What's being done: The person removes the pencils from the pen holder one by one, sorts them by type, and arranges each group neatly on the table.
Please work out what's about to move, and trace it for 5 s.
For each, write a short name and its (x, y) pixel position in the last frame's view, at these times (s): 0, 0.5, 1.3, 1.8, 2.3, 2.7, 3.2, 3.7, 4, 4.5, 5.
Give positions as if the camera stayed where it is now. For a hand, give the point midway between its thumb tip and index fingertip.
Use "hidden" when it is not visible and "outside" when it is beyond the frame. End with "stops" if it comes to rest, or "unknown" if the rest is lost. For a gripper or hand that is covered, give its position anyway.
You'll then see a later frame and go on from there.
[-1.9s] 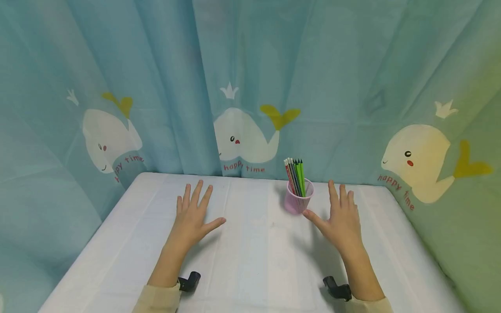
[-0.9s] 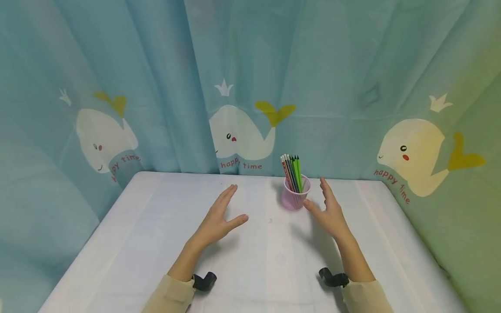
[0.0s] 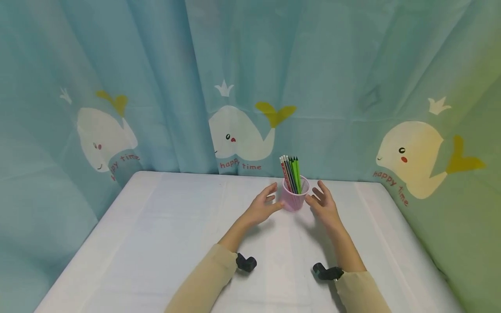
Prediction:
pink pen holder cup with pencils: (294, 194) (295, 194) (292, 201) (287, 206) (280, 211) (274, 214) (266, 221) (257, 223) stops
left hand: (280, 193) (288, 195) (284, 202) (279, 210) (270, 215) (264, 218) (256, 217) (251, 219) stops
right hand: (314, 189) (306, 194) (303, 201) (298, 206) (290, 211) (285, 215) (278, 221) (270, 224) (268, 209) (263, 205) (268, 202)

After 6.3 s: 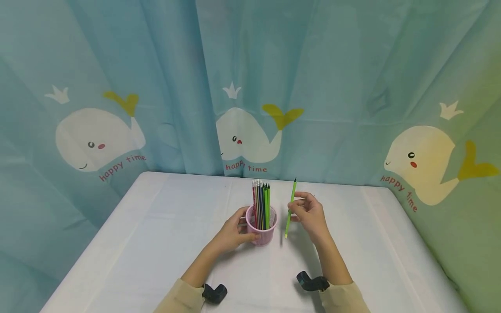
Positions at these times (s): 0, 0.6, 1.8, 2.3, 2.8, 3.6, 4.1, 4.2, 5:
green pencil: (291, 208) (287, 223) (284, 230) stops
green pencil: hidden hidden hidden hidden (269, 208) (273, 210) (277, 208) (278, 207) (283, 205)
right hand: (291, 200) (286, 211) (284, 219) (278, 208) (272, 206) (272, 209) (276, 207) (277, 206) (284, 201)

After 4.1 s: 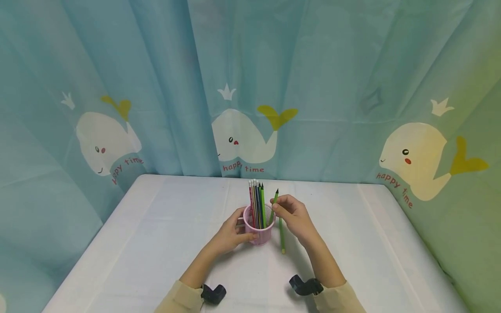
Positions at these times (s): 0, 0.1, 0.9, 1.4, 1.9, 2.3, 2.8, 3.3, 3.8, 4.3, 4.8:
green pencil: (274, 207) (275, 206) (280, 203) (287, 199) (297, 197) (299, 201) (297, 209) (296, 216) (294, 222) (293, 225) (288, 235)
right hand: (273, 206) (274, 205) (280, 200) (286, 197) (297, 193) (297, 193) (296, 197) (294, 206) (292, 211) (290, 214) (289, 215)

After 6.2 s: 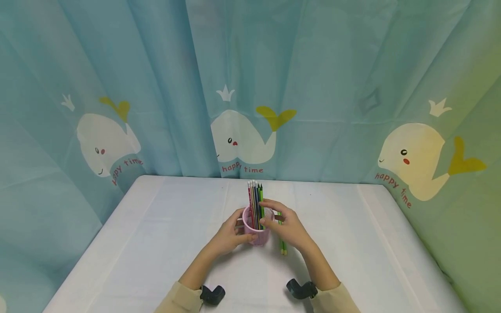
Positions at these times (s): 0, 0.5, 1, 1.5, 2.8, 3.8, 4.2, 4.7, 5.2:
green pencil: (261, 208) (266, 207) (268, 204) (270, 203) (287, 204) (297, 204) (300, 206) (299, 213) (297, 220)
right hand: (261, 213) (262, 212) (266, 208) (271, 202) (291, 192) (301, 191) (300, 194) (296, 203) (294, 209)

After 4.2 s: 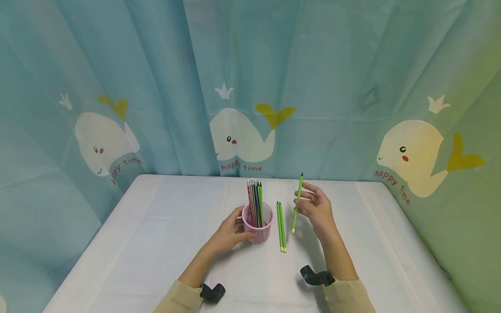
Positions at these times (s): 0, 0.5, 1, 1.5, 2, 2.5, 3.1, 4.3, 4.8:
green pencil: (297, 203) (298, 210) (296, 217) (295, 221) (285, 228) stops
green pencil: hidden hidden hidden hidden hidden (261, 206) (261, 206) (266, 204) (270, 200)
right hand: (299, 192) (295, 201) (293, 207) (291, 212) (289, 212) (277, 206) (263, 210) (265, 206) (271, 201)

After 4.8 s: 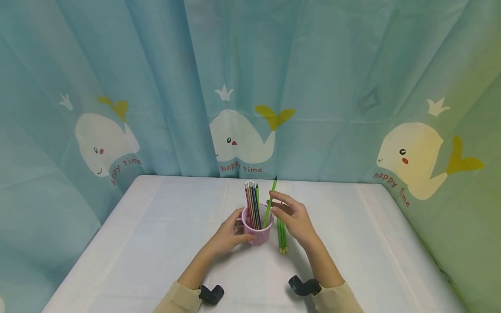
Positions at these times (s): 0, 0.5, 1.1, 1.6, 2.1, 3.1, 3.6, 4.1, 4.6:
green pencil: (270, 202) (274, 200) (282, 199) (287, 202) (292, 201) (295, 209) (296, 214) (294, 219) (294, 223)
right hand: (270, 202) (276, 197) (286, 192) (291, 191) (294, 191) (296, 200) (295, 204) (294, 209) (293, 213)

